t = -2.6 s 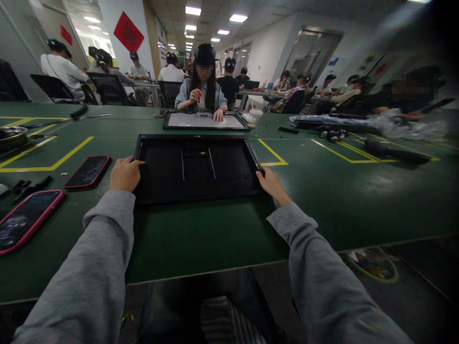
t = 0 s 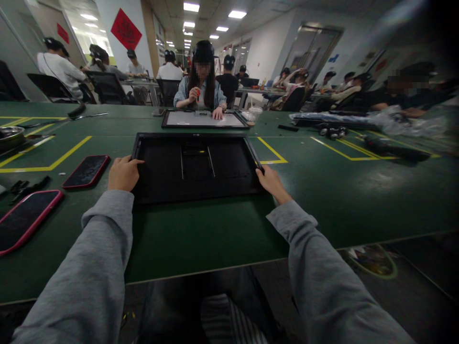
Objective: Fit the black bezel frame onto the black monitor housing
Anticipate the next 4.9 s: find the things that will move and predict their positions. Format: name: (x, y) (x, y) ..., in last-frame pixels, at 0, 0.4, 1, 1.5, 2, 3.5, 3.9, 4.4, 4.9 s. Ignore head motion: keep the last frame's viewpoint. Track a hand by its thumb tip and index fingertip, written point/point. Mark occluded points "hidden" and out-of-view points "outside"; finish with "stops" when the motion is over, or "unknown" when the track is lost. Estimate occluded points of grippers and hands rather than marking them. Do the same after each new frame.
black monitor bezel frame: (194, 136) (194, 136) (194, 136) (194, 136) (194, 136) (205, 72) (195, 112) (195, 133) (194, 134)
left hand: (135, 166)/(143, 162) (135, 166)/(143, 162) (136, 166)/(143, 162) (136, 166)/(143, 162) (135, 166)/(143, 162) (117, 148)/(95, 129) (132, 156)/(123, 138) (137, 165)/(133, 150) (137, 166)/(134, 152)
right hand: (258, 170)/(258, 168) (258, 170)/(258, 168) (257, 170)/(258, 168) (257, 170)/(258, 168) (258, 171)/(258, 168) (283, 156)/(282, 146) (266, 161)/(263, 160) (259, 167)/(257, 165) (258, 168)/(257, 166)

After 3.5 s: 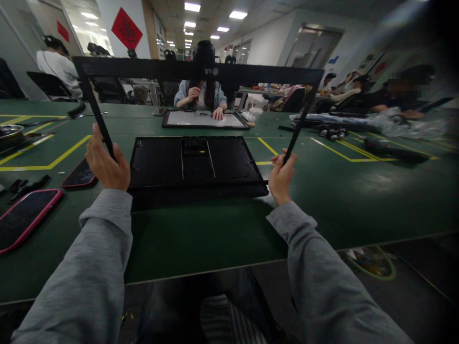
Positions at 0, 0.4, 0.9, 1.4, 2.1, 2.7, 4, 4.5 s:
black monitor bezel frame: (206, 72) (196, 112) (195, 133) stops
left hand: (117, 147)/(95, 128) (132, 156)/(123, 138) (137, 165)/(133, 149) (137, 166)/(134, 151) (136, 165)/(140, 156) (138, 166)/(143, 160) (140, 167)/(144, 161) (141, 167)/(144, 161)
right hand: (283, 157)/(283, 147) (266, 162)/(263, 161) (259, 168)/(257, 166) stops

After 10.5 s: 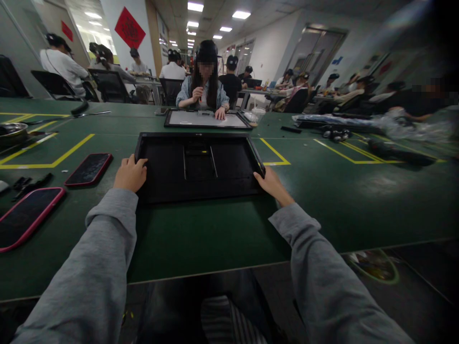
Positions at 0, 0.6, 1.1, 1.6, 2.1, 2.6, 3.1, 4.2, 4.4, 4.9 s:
black monitor bezel frame: (197, 135) (198, 134) (198, 134) (197, 135) (197, 135) (198, 132) (202, 99) (202, 107) (201, 111) (200, 120)
left hand: (145, 168)/(146, 159) (146, 168)/(147, 159) (146, 167)/(147, 160) (146, 167)/(147, 159) (139, 168)/(146, 159) (139, 166)/(147, 155) (131, 154)/(137, 141) (133, 156)/(139, 143) (134, 157)/(140, 146) (137, 160)/(144, 150)
right hand: (255, 173)/(258, 170) (256, 172)/(258, 170) (256, 173)/(258, 170) (257, 172)/(258, 170) (261, 171)/(258, 168) (263, 170)/(261, 169) (273, 160)/(271, 157) (270, 161)/(269, 159) (269, 162)/(267, 161) (267, 165)/(263, 167)

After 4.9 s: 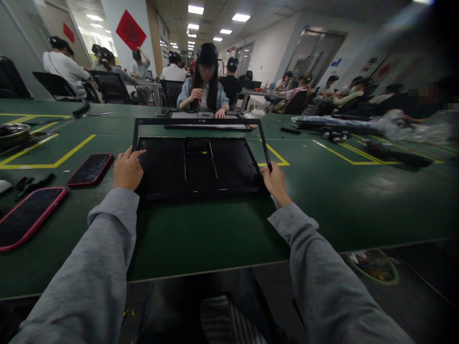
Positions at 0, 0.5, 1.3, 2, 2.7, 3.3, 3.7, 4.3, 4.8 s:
black monitor bezel frame: (200, 121) (199, 127) (199, 133) stops
left hand: (138, 161)/(145, 151) (139, 163)/(147, 155) (141, 166)/(149, 160) stops

